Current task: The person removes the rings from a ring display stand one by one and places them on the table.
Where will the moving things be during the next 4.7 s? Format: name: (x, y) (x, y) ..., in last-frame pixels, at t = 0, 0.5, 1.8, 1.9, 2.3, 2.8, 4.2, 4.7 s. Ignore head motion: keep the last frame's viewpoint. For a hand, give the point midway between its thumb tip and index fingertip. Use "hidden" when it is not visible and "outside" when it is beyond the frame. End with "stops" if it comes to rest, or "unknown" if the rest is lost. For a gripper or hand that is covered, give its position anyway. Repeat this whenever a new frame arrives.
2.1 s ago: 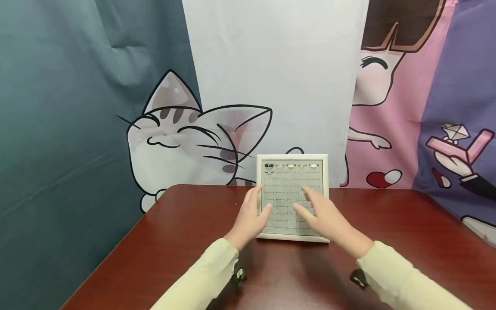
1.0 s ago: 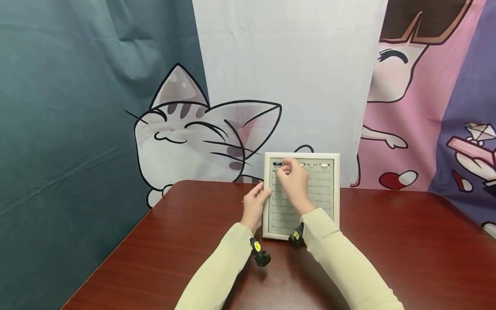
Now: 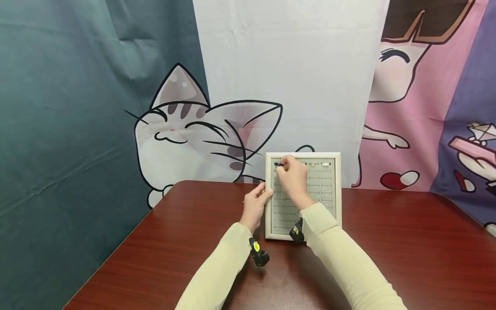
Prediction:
black ring: (278, 164) (279, 165) (293, 169) (304, 171) (350, 188) (365, 215) (362, 236) (363, 238)
right hand: (280, 166) (281, 167) (297, 174) (308, 178) (354, 196) (366, 224) (369, 243) (358, 198)

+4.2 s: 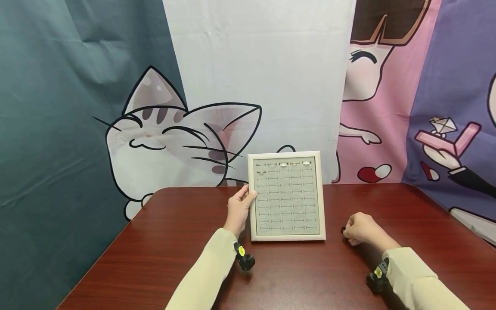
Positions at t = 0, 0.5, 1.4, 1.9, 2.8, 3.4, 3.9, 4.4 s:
thin silver ring: (272, 164) (272, 164) hidden hidden (272, 164) (288, 162) (313, 172) (337, 192)
right hand: (350, 236) (338, 194) (277, 167) (274, 168) (277, 167) (293, 166) (318, 176) (342, 197)

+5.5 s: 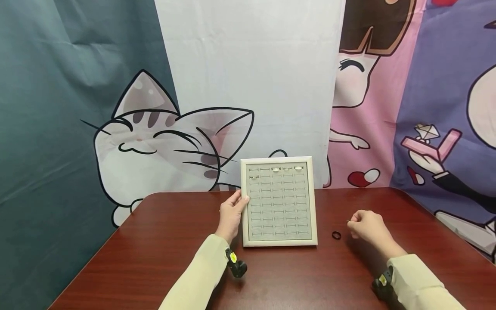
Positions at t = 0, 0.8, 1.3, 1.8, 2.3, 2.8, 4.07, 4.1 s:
thin silver ring: (349, 222) (353, 228) (353, 230) (353, 231) (350, 234) (349, 235) hidden hidden
right hand: (353, 227) (358, 233) (358, 236) (358, 239) (356, 240) (355, 234) (281, 172) (280, 172)

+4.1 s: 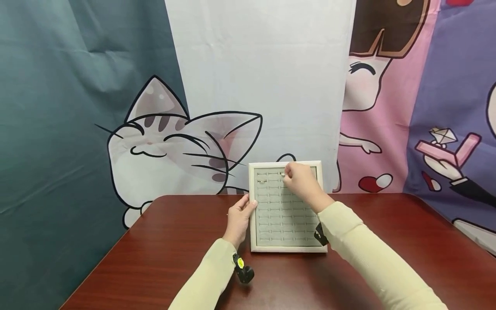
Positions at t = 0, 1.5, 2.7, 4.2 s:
wide silver band ring: (283, 174) (285, 174) (311, 191) (350, 243)
right hand: (288, 176) (288, 176) (318, 197) (357, 252)

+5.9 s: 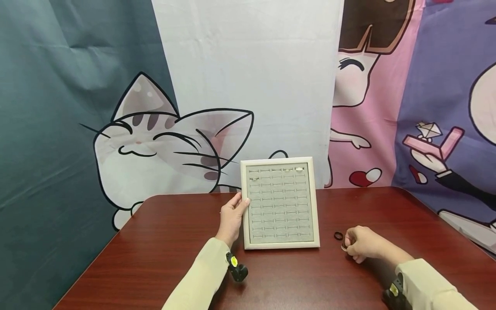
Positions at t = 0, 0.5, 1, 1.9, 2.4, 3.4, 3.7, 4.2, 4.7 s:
slim metal ring: (288, 170) (288, 170) (288, 170) hidden hidden (288, 171) (288, 171) (295, 169) (305, 176)
right hand: (351, 252) (348, 234) (325, 194) (289, 173) (289, 172) (291, 174) (292, 174) (299, 174) (310, 186)

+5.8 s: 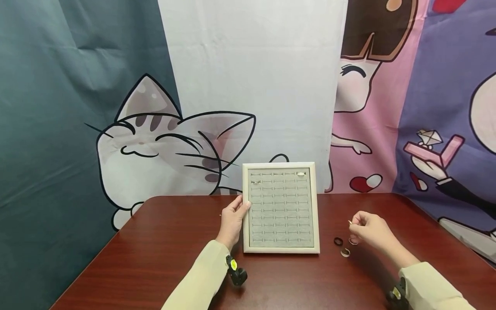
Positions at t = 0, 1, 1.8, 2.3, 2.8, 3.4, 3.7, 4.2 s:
slim metal ring: (350, 223) (363, 245) (362, 250) (360, 250) (358, 251) (359, 251) hidden hidden
right hand: (353, 229) (368, 255) (367, 256) unknown

